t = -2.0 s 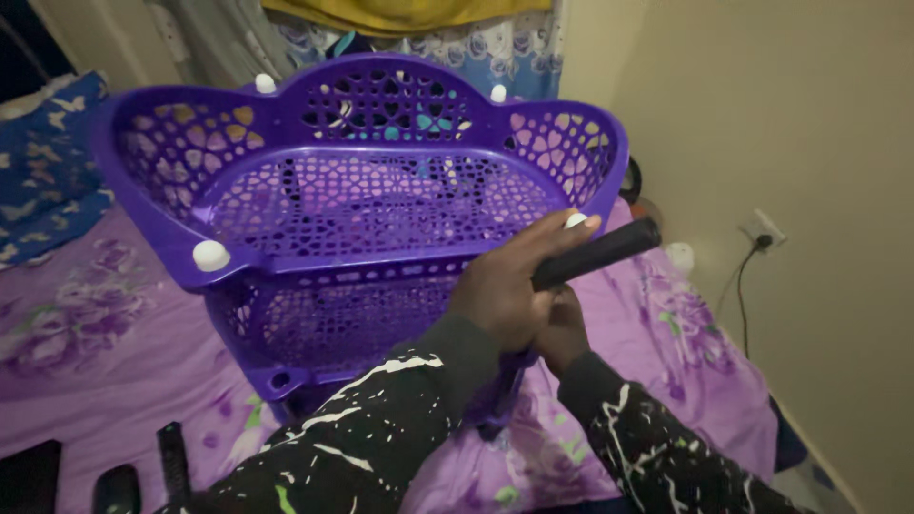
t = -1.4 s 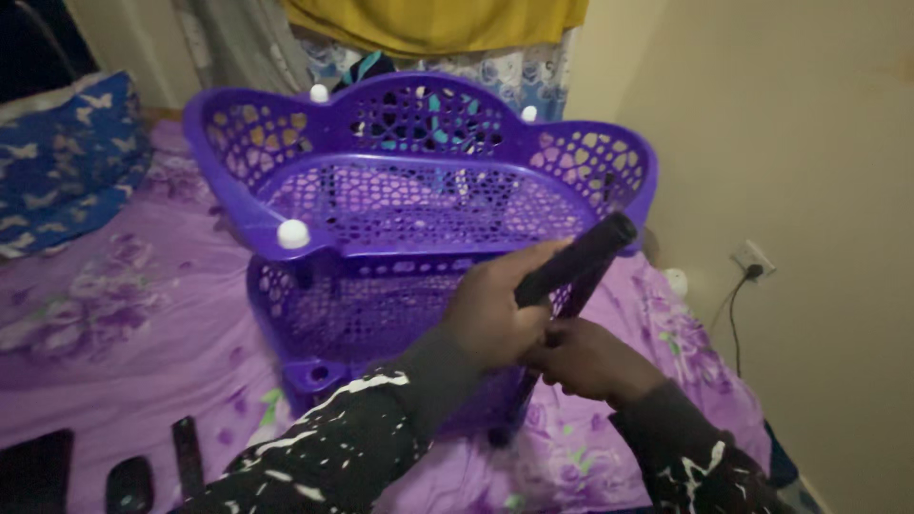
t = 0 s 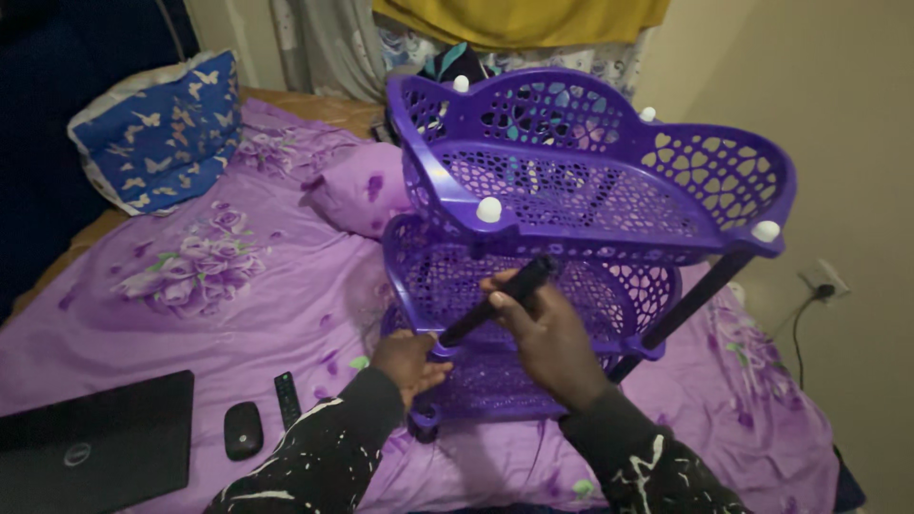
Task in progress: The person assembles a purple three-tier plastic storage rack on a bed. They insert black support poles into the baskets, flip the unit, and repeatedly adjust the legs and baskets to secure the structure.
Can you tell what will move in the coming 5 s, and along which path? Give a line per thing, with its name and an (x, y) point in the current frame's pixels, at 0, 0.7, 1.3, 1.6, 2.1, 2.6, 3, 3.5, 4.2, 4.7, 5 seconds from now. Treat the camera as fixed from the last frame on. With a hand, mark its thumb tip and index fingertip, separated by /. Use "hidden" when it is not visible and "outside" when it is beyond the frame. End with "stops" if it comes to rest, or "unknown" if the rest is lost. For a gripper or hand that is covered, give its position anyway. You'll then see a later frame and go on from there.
purple three-tier plastic rack: (550, 271) (560, 280) (557, 277) (560, 278) (561, 275) (567, 270) (566, 269) (560, 272) (562, 277) stops
black support pole: (496, 303) (479, 302) (475, 304) (477, 305) (475, 293) (470, 283) (466, 286) (461, 290) (464, 298) stops
left hand: (433, 335)/(434, 336) (437, 338)/(439, 337) (453, 250)/(460, 246) (479, 221)/(470, 247) (486, 196)/(470, 228) (489, 191)/(470, 222) (480, 201)/(470, 211) (472, 199)/(475, 209) (478, 192)/(490, 208) (490, 198)/(496, 218) (492, 201)/(499, 228)
right hand: (501, 298)/(498, 282) (470, 304)/(471, 290) (465, 294)/(469, 273) (467, 295)/(464, 282) (460, 282)/(461, 273) (449, 281)/(449, 265) (450, 281)/(453, 263) (445, 289)/(434, 285) (445, 302)/(439, 300) (448, 294)/(444, 299) (448, 291)/(449, 300)

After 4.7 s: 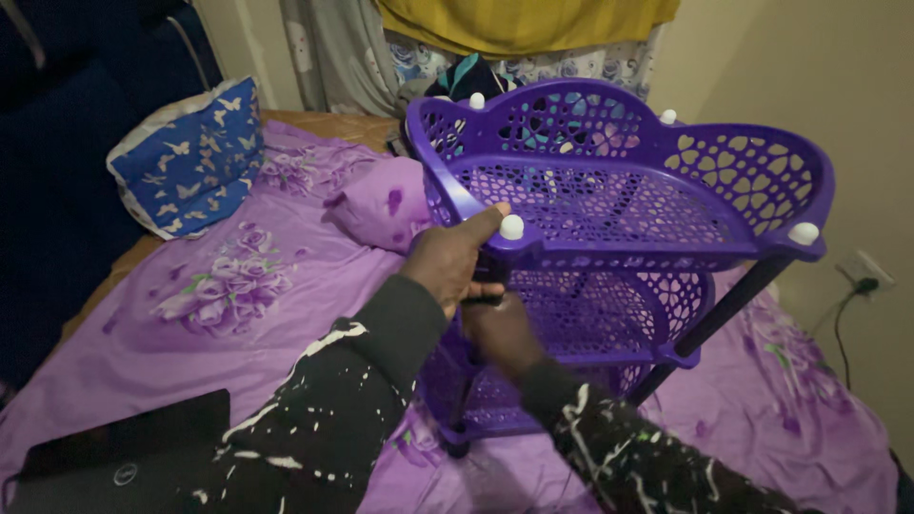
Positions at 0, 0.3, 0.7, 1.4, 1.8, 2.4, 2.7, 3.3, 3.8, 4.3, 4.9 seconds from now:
purple three-tier plastic rack: (586, 283) (583, 287) (580, 285) (582, 287) (587, 289) (578, 272) (573, 258) (610, 251) (652, 251) (636, 233) (616, 258)
black support pole: (484, 308) (486, 311) (482, 310) (484, 314) (489, 315) (519, 230) (539, 202) (646, 171) (747, 210) (740, 152) (726, 197)
black support pole: (731, 307) (730, 312) (726, 311) (725, 311) (734, 313) (742, 258) (744, 234) (785, 249) (828, 324) (815, 295) (759, 356)
short black rack leg: (457, 447) (457, 447) (457, 447) (457, 447) (457, 447) (454, 448) (459, 445) (480, 413) (477, 378) hidden hidden
left hand: (503, 209)/(510, 229) (506, 212)/(513, 238) (501, 213)/(509, 241) (494, 235)/(502, 233) (506, 227)/(515, 231) (411, 341)/(411, 354) (442, 427)/(443, 428) (486, 368)/(477, 392) (494, 342)/(481, 359) (483, 308)/(478, 325) (455, 291)/(442, 309)
right hand: (467, 306)/(463, 311) (466, 303)/(468, 312) (464, 296)/(464, 305) (468, 297)/(465, 305) (467, 295)/(470, 299) (514, 327)/(510, 316) (527, 304)/(526, 292) (598, 282)/(596, 264) (632, 320)/(652, 285) (629, 240)/(623, 238) (615, 247)/(607, 260)

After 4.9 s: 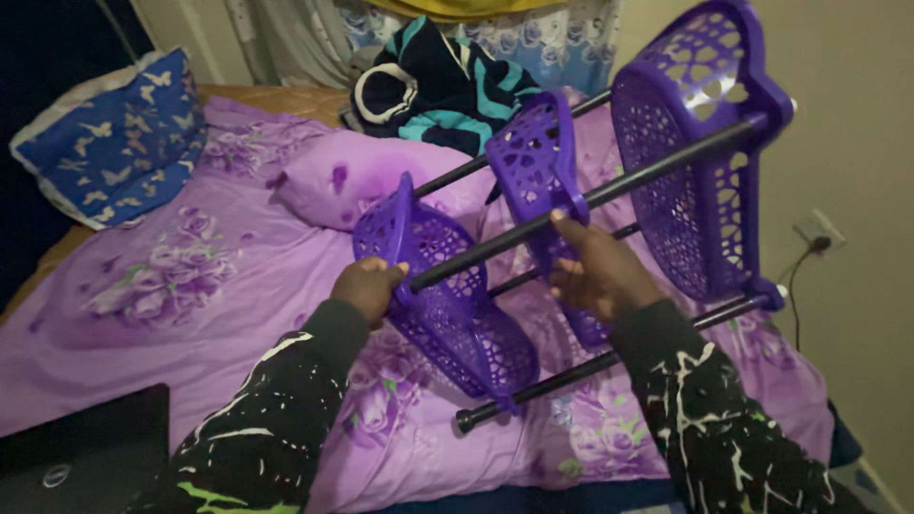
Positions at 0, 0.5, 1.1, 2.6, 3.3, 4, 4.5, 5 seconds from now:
black support pole: (671, 163) (668, 165) (673, 172) (667, 168) (682, 176) (686, 181) (699, 184) (703, 188)
black support pole: (700, 323) (702, 330) (705, 334) (702, 335) (707, 341) (706, 343) stops
short black rack leg: hidden hidden hidden hidden (369, 305) (377, 298) (388, 295) (387, 290)
left hand: (405, 267)/(392, 286) (403, 268)/(392, 289) (434, 284)/(422, 269) (430, 290)/(417, 281) (372, 314)/(365, 295) (388, 312)/(384, 297) (382, 289)/(385, 294) (377, 296)/(376, 280)
right hand: (560, 217)/(555, 230) (534, 214)/(539, 236) (532, 221)/(547, 238) (537, 235)/(591, 215) (512, 243)/(591, 177) (516, 247)/(593, 185) (529, 243)/(606, 182) (534, 243)/(611, 183)

